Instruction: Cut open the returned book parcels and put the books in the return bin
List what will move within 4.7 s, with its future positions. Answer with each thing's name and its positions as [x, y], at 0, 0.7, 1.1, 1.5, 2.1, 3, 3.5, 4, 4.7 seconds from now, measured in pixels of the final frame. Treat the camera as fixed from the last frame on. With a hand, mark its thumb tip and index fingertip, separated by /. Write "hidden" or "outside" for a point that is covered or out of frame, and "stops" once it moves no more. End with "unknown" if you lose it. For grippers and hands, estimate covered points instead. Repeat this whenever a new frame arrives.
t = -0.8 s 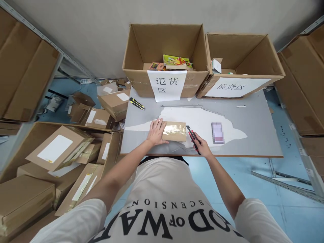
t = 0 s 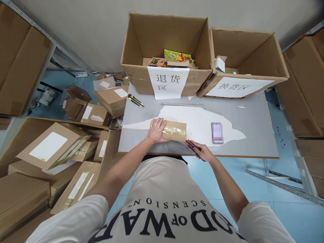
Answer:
red and black utility knife: [195, 149] [197, 146] [190, 145] [195, 127] [186, 111] [192, 128] [182, 147] [187, 142] [190, 119]
left hand: [169, 140]/[167, 121] [164, 126]/[162, 115] [156, 120]/[157, 119] [154, 126]/[154, 126] [160, 138]/[160, 140] [159, 137]/[158, 137] [168, 107]/[170, 107] [162, 110]/[164, 108] [153, 131]/[153, 130]
right hand: [194, 148]/[190, 141] [197, 146]/[196, 144] [190, 143]/[190, 141] [194, 125]/[194, 125] [183, 110]/[184, 110] [191, 127]/[192, 126] [183, 145]/[183, 143] [187, 139]/[187, 139] [188, 117]/[189, 116]

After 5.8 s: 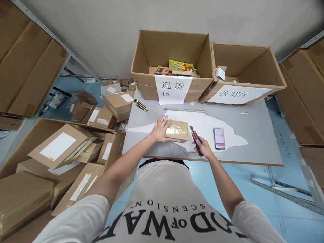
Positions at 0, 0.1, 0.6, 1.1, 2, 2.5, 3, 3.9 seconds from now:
red and black utility knife: [196, 142] [195, 142] [197, 142] [197, 147] [200, 142] [196, 138] [193, 133] hidden
left hand: [170, 139]/[171, 121] [173, 142]/[172, 121] [172, 143]/[171, 124] [172, 143]/[171, 125] [172, 144]/[171, 128] [167, 146]/[169, 134] [167, 148]/[168, 135] [166, 152]/[168, 138]
right hand: [195, 140]/[194, 137] [194, 140]/[193, 138] [195, 141]/[193, 139] [195, 147]/[193, 146] [201, 146]/[200, 141] [194, 144]/[197, 138] [188, 134]/[192, 125] [177, 133]/[177, 126]

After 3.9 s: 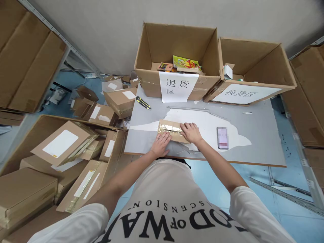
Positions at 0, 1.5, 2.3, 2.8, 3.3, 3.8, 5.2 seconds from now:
left hand: [169, 151]/[172, 137] [167, 143]/[169, 131] [157, 137]/[163, 123] [157, 137]/[163, 123] [167, 132]/[167, 125] [171, 136]/[169, 134] [165, 147]/[160, 121]
right hand: [181, 133]/[180, 125] [180, 135]/[179, 127] [180, 146]/[174, 143] [179, 153]/[171, 148] [178, 142]/[172, 139] [178, 133]/[178, 134] [188, 149]/[194, 127]

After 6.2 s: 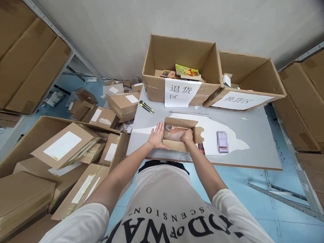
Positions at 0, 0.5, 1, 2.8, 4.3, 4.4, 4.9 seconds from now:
small taped cardboard box: [179, 135] [179, 135] [178, 135] [189, 140] stops
small peach-colored book: [177, 133] [176, 133] [175, 133] [196, 120] [191, 128] [191, 127] [184, 131]
translucent white wrapping sheet: [173, 136] [172, 136] [172, 137] [196, 125] [149, 129] [154, 138] [154, 138]
right hand: [183, 137]/[188, 130] [179, 133]/[188, 129] [181, 133]/[181, 132] [203, 128]/[201, 123] [199, 136]/[200, 128] [198, 136]/[199, 128] [186, 149]/[189, 135]

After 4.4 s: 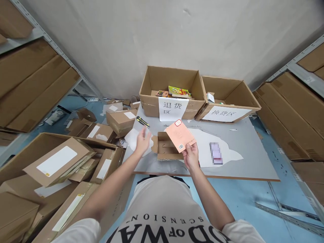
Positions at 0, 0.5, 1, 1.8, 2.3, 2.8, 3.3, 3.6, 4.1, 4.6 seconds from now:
small peach-colored book: [180, 136] [172, 139] [174, 139] [171, 135] [175, 138] [176, 138] [173, 138] [174, 141] [173, 137] [181, 97]
left hand: [152, 133]/[147, 128] [169, 140]/[171, 135] [168, 140]/[170, 137] [172, 144]/[174, 142] [168, 142]/[170, 138] [169, 142]/[169, 136] [175, 149]/[175, 142] [170, 147]/[171, 142] [168, 145]/[170, 140] [157, 144]/[157, 143]
right hand: [187, 143]/[189, 137] [176, 155]/[179, 143] [184, 145]/[181, 141] [175, 153]/[175, 144] [186, 147]/[184, 143] [186, 147]/[184, 143] [175, 157]/[173, 151] [182, 149]/[183, 140] [183, 146]/[182, 142] [187, 105]/[187, 103]

